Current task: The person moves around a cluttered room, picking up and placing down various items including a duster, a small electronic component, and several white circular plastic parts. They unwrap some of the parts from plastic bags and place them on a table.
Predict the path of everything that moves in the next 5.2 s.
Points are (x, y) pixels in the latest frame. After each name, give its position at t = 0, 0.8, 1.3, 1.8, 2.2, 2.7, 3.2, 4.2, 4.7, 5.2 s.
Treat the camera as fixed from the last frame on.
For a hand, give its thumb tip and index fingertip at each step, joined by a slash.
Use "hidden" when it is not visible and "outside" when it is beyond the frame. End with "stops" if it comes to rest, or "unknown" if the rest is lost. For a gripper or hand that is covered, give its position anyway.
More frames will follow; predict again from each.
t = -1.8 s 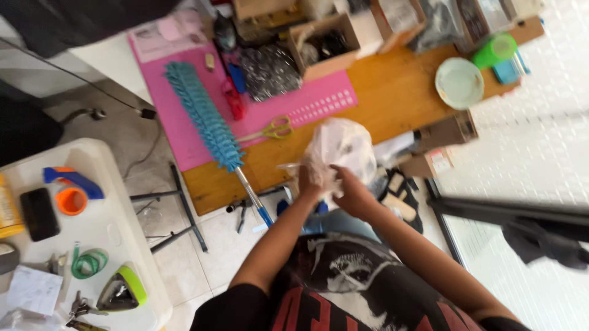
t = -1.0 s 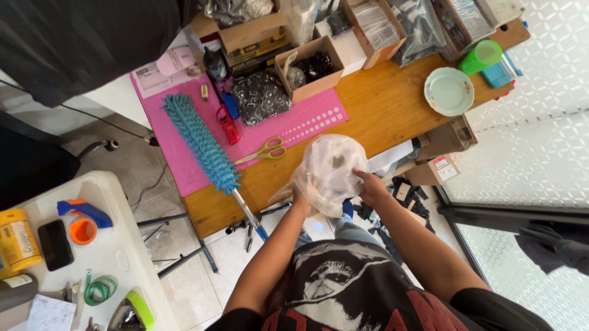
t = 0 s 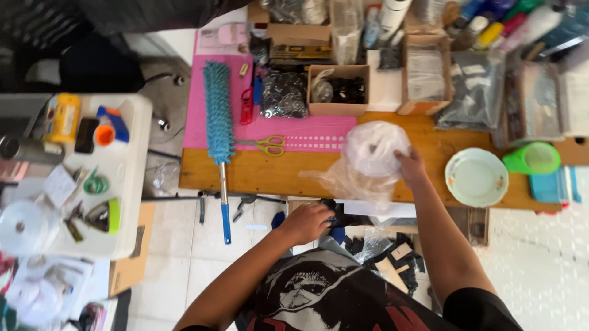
large white ribbon roll with cardboard core: (375, 149) (379, 146) (343, 169) (356, 164) (347, 168) (337, 175) (332, 177) (322, 169) hidden hidden
loose translucent plastic bag: (364, 165) (382, 158) (346, 167) (339, 166) (331, 172) (316, 180) (311, 179) (283, 168) (283, 168) hidden
left hand: (327, 224)/(329, 215) (269, 245)/(267, 236) (211, 257)/(211, 245) (260, 249)/(260, 234) (311, 215)/(298, 186) (278, 215)/(281, 204) (278, 202)/(277, 193) (242, 234)/(238, 223) outside/(125, 317) outside
right hand: (390, 144)/(395, 139) (393, 171)/(394, 155) (324, 171)/(336, 156) (375, 181)/(387, 184) (373, 160)/(378, 155) (361, 179)/(369, 173) (358, 170)/(360, 169) (331, 157)/(338, 145) (191, 228)/(183, 217) (102, 271)/(96, 263)

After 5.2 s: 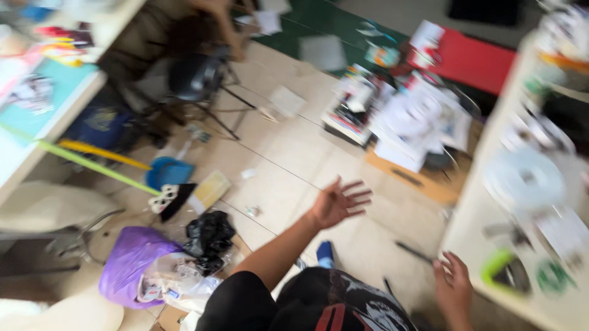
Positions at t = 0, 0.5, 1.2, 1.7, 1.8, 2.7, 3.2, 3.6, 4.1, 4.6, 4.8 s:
small white ribbon roll: (422, 109) (422, 109) (422, 109) (422, 109) (422, 109) (422, 109) (422, 109) (422, 109) (416, 121) (421, 108) (428, 92)
left hand: (338, 175)/(363, 181) (288, 140)/(288, 141) (240, 131)/(235, 133) (268, 88)/(266, 84) (282, 91)/(282, 87) (331, 217)/(341, 210) (388, 153)/(384, 153) (400, 124)/(393, 130) (418, 124)/(405, 108) (423, 109)/(410, 95) (423, 96)/(419, 81)
right hand: (437, 263)/(446, 252) (384, 147)/(384, 141) (280, 100)/(276, 95) (341, 116)/(351, 109) (350, 136)/(362, 130) (352, 314)/(363, 320) (347, 310)/(350, 321) (360, 258)/(359, 266) (369, 230)/(371, 241) (368, 240)/(366, 252) (398, 205)/(404, 213)

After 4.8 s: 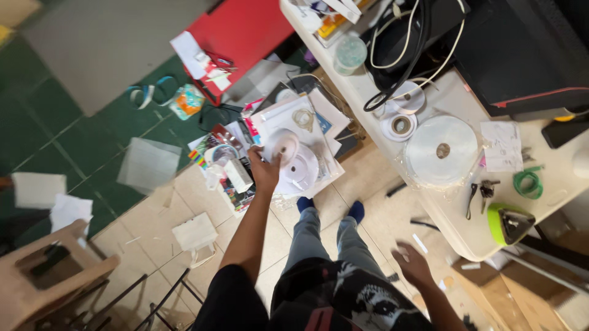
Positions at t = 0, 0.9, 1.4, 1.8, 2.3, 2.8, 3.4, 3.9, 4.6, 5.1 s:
small white ribbon roll: (282, 147) (385, 219) (378, 266) (346, 261) (282, 281) (241, 268) (215, 257) (224, 255) (244, 254) (232, 295)
left hand: (282, 153)/(261, 146) (298, 235)/(298, 211) (392, 273)/(366, 227) (342, 274)/(321, 249) (286, 287)/(273, 261) (243, 263)/(222, 241) (208, 263)/(187, 246) (225, 258)/(200, 248) (239, 246)/(230, 238) (229, 288)/(223, 280)
right hand: (388, 247)/(394, 236) (383, 202)/(377, 177) (366, 241)/(355, 221) (346, 248)/(329, 227) (300, 274)/(288, 234) (257, 257)/(258, 227) (271, 246)/(263, 232) (251, 231)/(247, 215) (250, 245)/(244, 225) (284, 189)/(280, 195)

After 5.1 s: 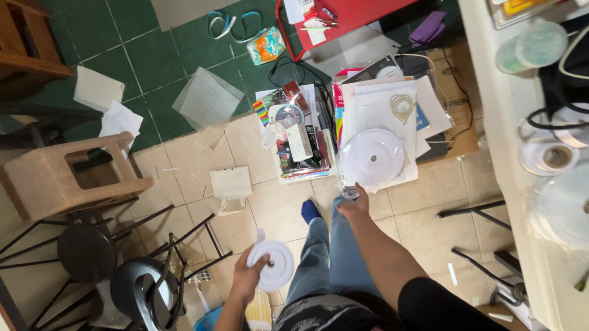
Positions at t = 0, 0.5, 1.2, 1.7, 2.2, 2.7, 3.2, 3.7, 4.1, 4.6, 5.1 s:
small white ribbon roll: (271, 265) (270, 264) (359, 238) (387, 244) (448, 255) (523, 252) (521, 247) (469, 224) (361, 192) (376, 168) (384, 171)
white ribbon roll in clear wrapper: (373, 158) (379, 149) (501, 260) outside outside outside outside outside (577, 195) (572, 209) (580, 211)
left hand: (268, 256)/(262, 245) (266, 258)/(259, 250) (360, 227)/(363, 211) (391, 234)/(389, 218) (448, 246)/(440, 228) (528, 244)/(527, 217) (523, 239)/(525, 200) (472, 215)/(472, 193) (363, 188)/(339, 190) (379, 156)/(359, 144) (467, 199)/(464, 193)
right hand: (354, 175)/(343, 179) (390, 148)/(384, 150) (550, 286)/(542, 278) outside (536, 244)/(557, 238) (571, 226)/(570, 221) (562, 241)/(581, 225) (527, 256)/(527, 250) (535, 239)/(535, 243) (538, 271)/(534, 276) (544, 266)/(538, 275)

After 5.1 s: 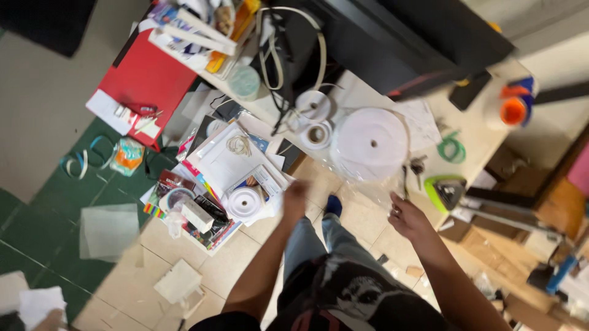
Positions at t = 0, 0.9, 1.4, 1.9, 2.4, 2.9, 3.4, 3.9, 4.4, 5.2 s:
white ribbon roll in clear wrapper: (373, 144) (368, 137) (370, 141) (367, 138) (365, 136) (371, 130) (409, 105) (467, 251) outside outside
left hand: (309, 184)/(306, 180) (339, 170)/(330, 164) (340, 170)/(340, 166) (340, 147)/(337, 157) (333, 143)/(324, 143) (361, 162)/(372, 143) (381, 120)/(385, 103) (449, 234)/(448, 222) outside outside
right hand: (392, 190)/(395, 198) (385, 170)/(383, 170) (383, 173)/(385, 166) (388, 146)/(387, 152) (387, 143)/(384, 143) (394, 135)/(394, 148) (446, 139)/(445, 136) (507, 297)/(484, 266) outside outside

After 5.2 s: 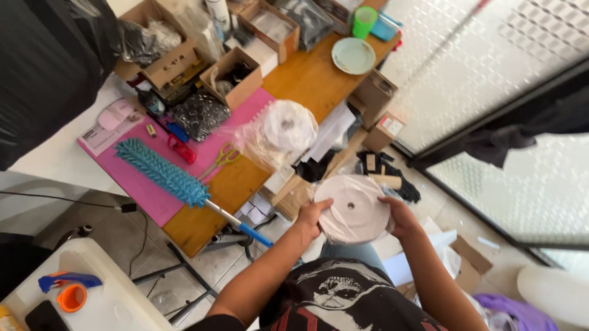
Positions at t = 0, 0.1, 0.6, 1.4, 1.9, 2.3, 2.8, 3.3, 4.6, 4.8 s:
large white ribbon roll with cardboard core: (289, 125) (289, 125) (289, 125) (289, 125) (289, 125) (274, 136) (272, 143) (290, 146) (247, 196) (251, 215)
loose translucent plastic bag: (274, 135) (274, 135) (274, 135) (274, 135) (274, 135) (268, 143) (266, 145) (280, 153) (253, 122) (253, 122)
white ribbon roll in clear wrapper: (351, 207) (349, 201) (308, 81) (293, 86) (289, 79) stops
left hand: (332, 200)/(332, 195) (330, 193)/(329, 188) (289, 86)/(282, 87) (296, 90)/(279, 81) (251, 126)/(229, 125) (246, 163)/(248, 166) (245, 136)/(253, 131) (263, 157)/(272, 150) (245, 224)/(231, 221) (246, 266)/(232, 260)
right hand: (380, 198)/(368, 196) (374, 187)/(363, 188) (318, 61)/(313, 63) (290, 82)/(282, 69) (303, 107)/(304, 99) (292, 120)/(293, 125) (285, 119)/(279, 126) (309, 101)/(305, 106) (260, 178)/(247, 178) (256, 196)/(244, 202)

